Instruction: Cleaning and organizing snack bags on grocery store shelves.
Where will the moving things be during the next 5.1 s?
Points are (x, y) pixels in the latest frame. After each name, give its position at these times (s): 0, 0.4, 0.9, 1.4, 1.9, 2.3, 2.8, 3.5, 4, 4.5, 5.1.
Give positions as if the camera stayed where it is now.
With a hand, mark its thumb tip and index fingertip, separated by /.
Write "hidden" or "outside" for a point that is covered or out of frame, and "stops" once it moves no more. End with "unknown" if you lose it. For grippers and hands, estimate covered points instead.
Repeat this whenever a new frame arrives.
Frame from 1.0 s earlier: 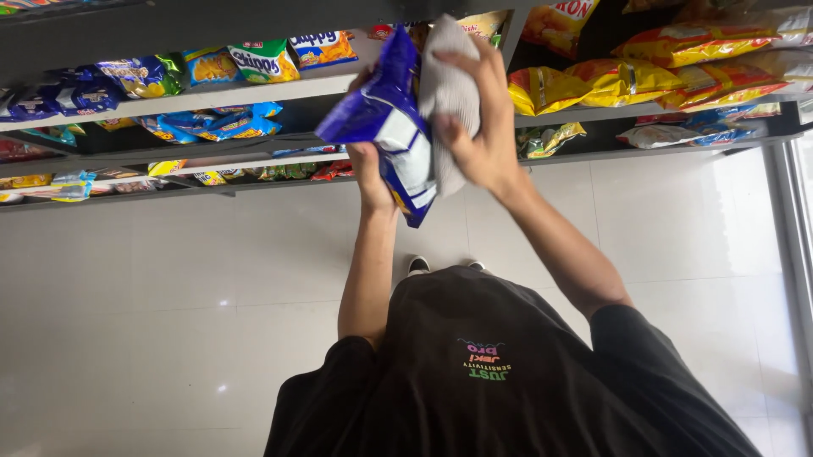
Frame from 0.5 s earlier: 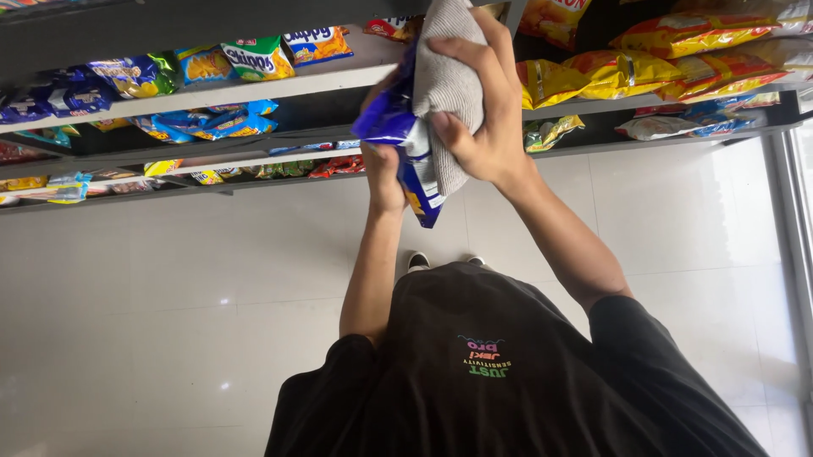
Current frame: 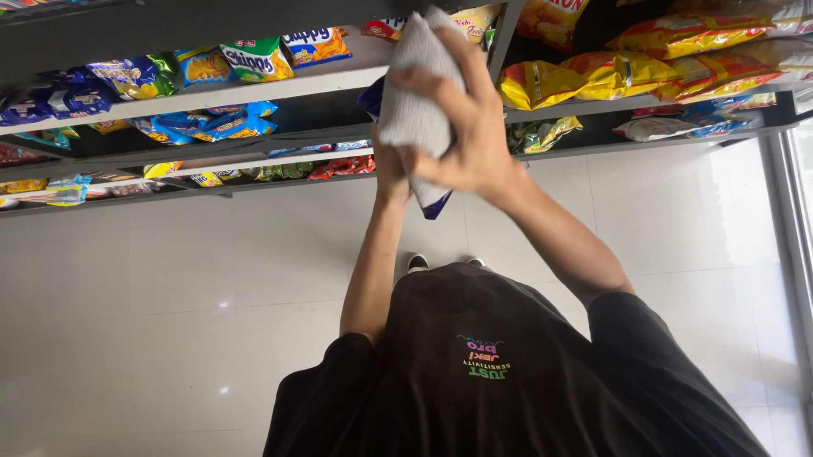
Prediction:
blue Moon Chips snack bag: (379, 108) (370, 99) (376, 55) (359, 81) (376, 88) (426, 120) (361, 99) (376, 101) (427, 102) (527, 111) (495, 104)
grey cleaning cloth: (420, 108) (431, 118) (446, 127) (458, 101) (486, 84) (490, 118) (399, 167) (415, 164) (483, 138) (582, 105) (572, 117)
left hand: (377, 137)/(394, 102) (350, 126)/(350, 77) (380, 98)/(365, 56) (395, 111)/(358, 87) (419, 128)/(382, 91) (409, 140)/(352, 100) (321, 106)/(327, 61) (347, 95)/(358, 51) (400, 115)/(394, 62) (511, 124)/(498, 52) (459, 125)/(471, 81)
right hand: (395, 153)/(396, 78) (413, 149)/(417, 82) (420, 176)/(427, 117) (426, 137)/(452, 74) (459, 107)/(480, 37) (487, 139)/(470, 58) (376, 223)/(384, 160) (387, 215)/(404, 152) (468, 177)/(477, 110) (567, 137)/(572, 78) (566, 157)/(553, 94)

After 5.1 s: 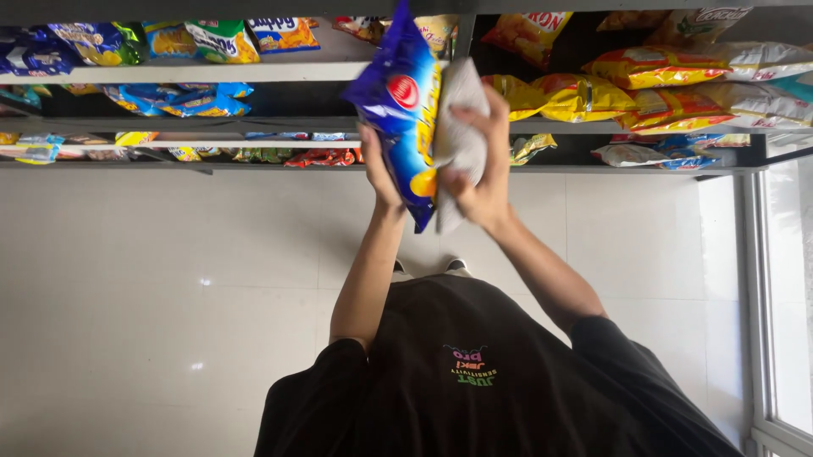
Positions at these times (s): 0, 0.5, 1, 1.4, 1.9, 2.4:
blue Moon Chips snack bag: (405, 117) (397, 58) (434, 69) (444, 54) (458, 59) (442, 62)
grey cleaning cloth: (460, 140) (435, 129) (465, 133) (468, 122) (467, 134) (449, 139)
left hand: (365, 132)/(385, 91) (407, 109)/(386, 60) (410, 92)/(419, 50) (354, 34)/outside outside outside
right hand: (446, 179)/(449, 115) (416, 180)/(417, 124) (427, 152)/(464, 48) (433, 112)/(475, 47) (436, 117)/(491, 58) (421, 120)/(477, 61)

